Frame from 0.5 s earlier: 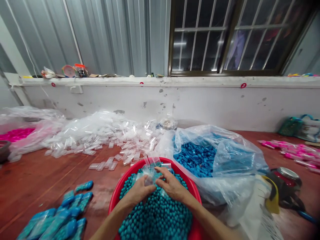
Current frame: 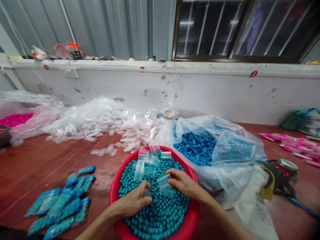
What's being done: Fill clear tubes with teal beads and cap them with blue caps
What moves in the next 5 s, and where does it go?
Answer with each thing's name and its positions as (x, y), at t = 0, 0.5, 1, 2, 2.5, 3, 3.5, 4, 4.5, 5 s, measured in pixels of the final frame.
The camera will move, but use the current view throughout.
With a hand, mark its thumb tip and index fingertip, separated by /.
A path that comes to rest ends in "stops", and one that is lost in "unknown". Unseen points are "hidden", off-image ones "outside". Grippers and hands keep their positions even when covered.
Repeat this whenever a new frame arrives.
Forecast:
clear plastic tube: hidden (150, 195) (153, 196) (159, 198) (154, 198) (149, 192) (152, 195) (154, 192) (156, 200) (155, 194)
blue cap: hidden hidden hidden hidden (170, 180) (164, 188) (157, 184) (156, 182) (158, 192) (156, 186)
right hand: (168, 179)/(164, 176) (169, 196)/(165, 193) (171, 171)/(168, 160) (171, 193)/(166, 185) (172, 182)/(166, 177) (163, 189)/(169, 183) (160, 184)/(156, 181) (160, 184)/(155, 186) (162, 194)/(163, 205) (162, 182)/(160, 173)

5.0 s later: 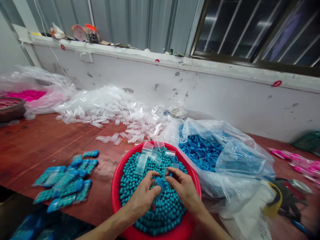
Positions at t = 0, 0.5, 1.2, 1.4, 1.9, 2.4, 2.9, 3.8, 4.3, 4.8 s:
clear plastic tube: hidden (171, 172) (171, 172) (171, 172) (164, 183) (170, 196) (168, 185) (169, 196) (169, 184) (164, 189)
blue cap: hidden hidden hidden hidden hidden hidden (171, 174) (174, 181) (175, 173) (166, 181)
left hand: (162, 187)/(162, 177) (165, 188)/(167, 180) (105, 171)/(106, 160) (116, 170)/(118, 161) (164, 194)/(168, 192) (181, 182)/(181, 183) (170, 182)/(169, 180) (175, 192)/(173, 189) (174, 179)/(171, 179) (170, 186)/(169, 177)
right hand: (166, 179)/(163, 170) (152, 209)/(161, 168) (176, 172)/(172, 160) (175, 172)/(171, 163) (170, 190)/(162, 182) (179, 171)/(174, 162) (176, 176)/(172, 170) (178, 168)/(177, 169) (176, 176)/(173, 166) (171, 181)/(164, 177)

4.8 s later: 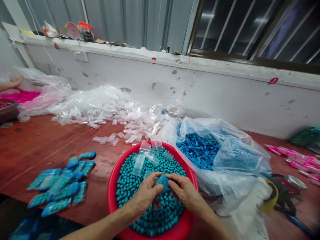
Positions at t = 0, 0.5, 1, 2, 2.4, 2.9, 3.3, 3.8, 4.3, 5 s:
clear plastic tube: (161, 189) (157, 193) (156, 192) (114, 188) (96, 187) stops
blue cap: (163, 180) (161, 184) (157, 183) (115, 180) (97, 178) stops
clear plastic tube: hidden hidden hidden (151, 176) (152, 177) (153, 179) (158, 180) (165, 183) (162, 179) (161, 182)
blue cap: hidden hidden hidden (161, 187) (164, 185) (162, 185) (165, 181) (168, 176) (172, 170) (167, 171)
right hand: (168, 181)/(161, 176) (170, 190)/(164, 179) (150, 218)/(156, 176) (166, 186)/(162, 179) (169, 188)/(165, 181) (163, 185)/(167, 186) (170, 176)/(169, 173) (179, 187)/(176, 189) (174, 174)/(171, 170) (170, 174)/(166, 172)

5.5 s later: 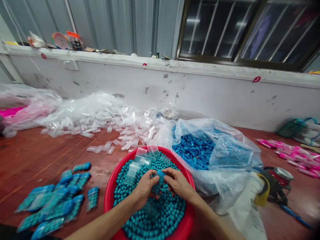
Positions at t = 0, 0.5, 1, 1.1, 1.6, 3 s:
clear plastic tube: (157, 185) (157, 189) (156, 190) (157, 190) (158, 190) (90, 182)
blue cap: (161, 175) (158, 180) (158, 183) (159, 182) (158, 180) (94, 175)
left hand: (161, 176)/(159, 176) (161, 181)/(159, 174) (162, 183)/(160, 179) (162, 182)/(160, 179) (162, 183)/(163, 176) (139, 183)/(147, 170)
right hand: (163, 177)/(159, 172) (163, 181)/(156, 179) (166, 182)/(164, 174) (166, 180)/(163, 171) (154, 204)/(157, 174) (153, 173)/(150, 173)

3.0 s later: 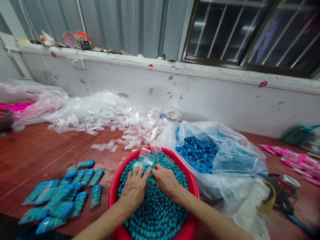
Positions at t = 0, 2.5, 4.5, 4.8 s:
right hand: (157, 174)/(153, 173) (193, 146)/(193, 147) unknown

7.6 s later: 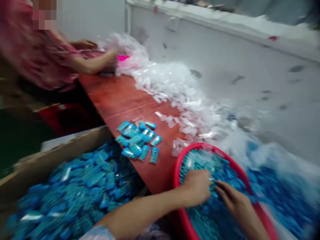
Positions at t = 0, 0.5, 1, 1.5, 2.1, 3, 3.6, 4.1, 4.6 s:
clear plastic tube: hidden (223, 195) (229, 207) (219, 215) (241, 218) (226, 209) (233, 217) (232, 217) (231, 213)
blue cap: hidden hidden hidden hidden hidden (246, 210) (249, 216) (241, 214) (238, 211)
left hand: (233, 195)/(232, 192) (234, 201)/(222, 192) (238, 215)/(227, 203) (232, 218)/(229, 211) (249, 222)/(238, 208) (243, 213)/(229, 202) (243, 224)/(236, 212) (240, 223)/(243, 217) (236, 218)/(237, 202)
right hand: (228, 201)/(223, 197) (237, 221)/(228, 211) (239, 221)/(231, 214) (247, 217)/(236, 205) outside (244, 214)/(238, 202) (256, 225)/(239, 207) (246, 222)/(232, 210) (248, 220)/(232, 210)

